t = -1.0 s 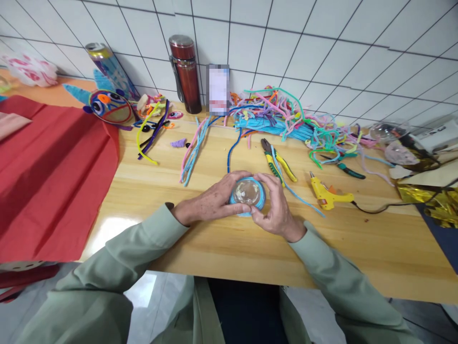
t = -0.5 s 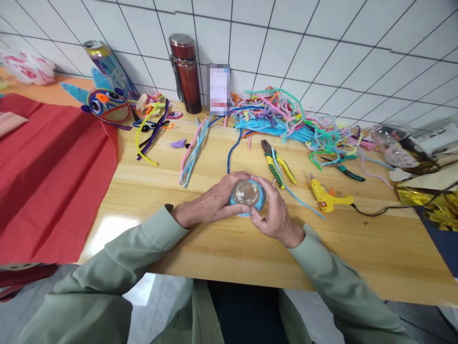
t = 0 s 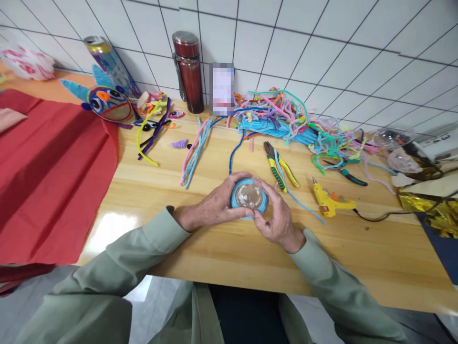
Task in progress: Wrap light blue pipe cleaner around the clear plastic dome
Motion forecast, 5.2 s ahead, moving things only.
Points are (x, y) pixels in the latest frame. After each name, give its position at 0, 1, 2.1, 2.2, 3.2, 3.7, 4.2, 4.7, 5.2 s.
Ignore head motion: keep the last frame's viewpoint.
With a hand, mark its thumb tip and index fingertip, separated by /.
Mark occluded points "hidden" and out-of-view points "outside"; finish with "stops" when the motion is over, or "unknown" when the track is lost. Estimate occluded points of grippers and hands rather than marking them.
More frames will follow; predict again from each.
left hand: (252, 217)/(251, 175) (256, 217)/(252, 186) (250, 213)/(252, 186) (242, 204)/(251, 186) (240, 196)/(253, 179) (247, 203)/(255, 175) (247, 201)/(253, 174) (244, 202)/(249, 174) (247, 206)/(250, 175)
right hand: (253, 210)/(261, 182) (256, 209)/(254, 186) (254, 209)/(252, 185) (253, 208)/(253, 185) (254, 205)/(258, 182) (251, 204)/(258, 180) (267, 195)/(269, 173) (256, 204)/(261, 182) (254, 209)/(257, 194)

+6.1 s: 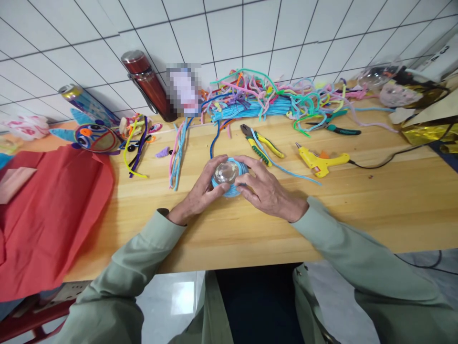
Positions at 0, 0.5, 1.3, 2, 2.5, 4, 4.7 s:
yellow hot glue gun: (317, 162) (317, 162) (317, 162) (317, 162) (317, 162) (312, 161) (297, 146)
left hand: (229, 187)/(228, 158) (234, 189)/(230, 158) (235, 190)/(231, 157) (233, 189)/(231, 156) (236, 190)/(233, 156) (233, 193)/(229, 159) (235, 194)/(229, 159)
right hand: (239, 187)/(233, 186) (238, 187)/(234, 183) (239, 185)/(236, 179) (239, 187)/(232, 178) (242, 185)/(236, 184) (323, 165)/(309, 156) (283, 162)/(282, 154)

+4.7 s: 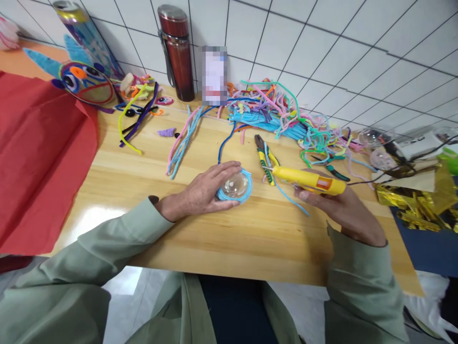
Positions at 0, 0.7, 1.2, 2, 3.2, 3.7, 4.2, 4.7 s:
yellow hot glue gun: (309, 180) (285, 187) (288, 184) (284, 185) stops
right hand: (296, 192)/(293, 182) (277, 198)/(275, 197) (279, 198)/(278, 195) (277, 199)/(275, 194) (277, 198)/(272, 195) stops

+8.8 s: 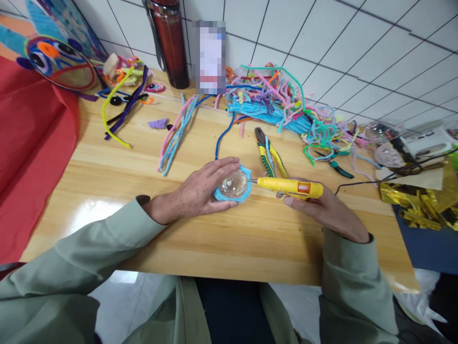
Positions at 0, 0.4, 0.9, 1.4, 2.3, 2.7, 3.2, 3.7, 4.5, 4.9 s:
yellow hot glue gun: (291, 186) (289, 186) (289, 186) (290, 185) (293, 185) (290, 187) (291, 187) (291, 187) (294, 186) (310, 182)
right hand: (280, 202)/(274, 196) (280, 199)/(274, 193) (279, 199)/(275, 198) (279, 200)/(276, 198) (281, 198)/(278, 196) (281, 199)/(276, 199) (281, 201)/(274, 198) (281, 201)/(276, 199) (281, 200)/(275, 195) (300, 192)/(297, 186)

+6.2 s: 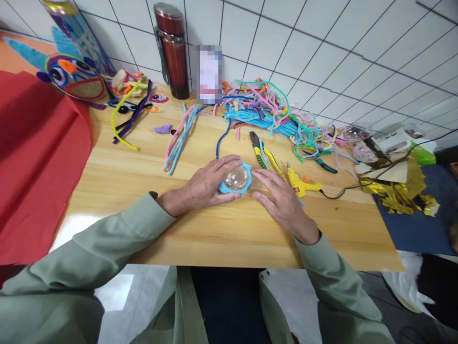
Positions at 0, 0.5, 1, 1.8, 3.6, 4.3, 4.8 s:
yellow hot glue gun: (298, 183) (298, 183) (298, 183) (298, 183) (279, 196) (273, 196) (271, 198)
right hand: (252, 193)/(247, 171) (252, 179)/(246, 176) (250, 177)/(248, 175) (250, 179)/(247, 174) (276, 205)/(280, 203) (271, 208)/(276, 207) (270, 207)/(273, 206)

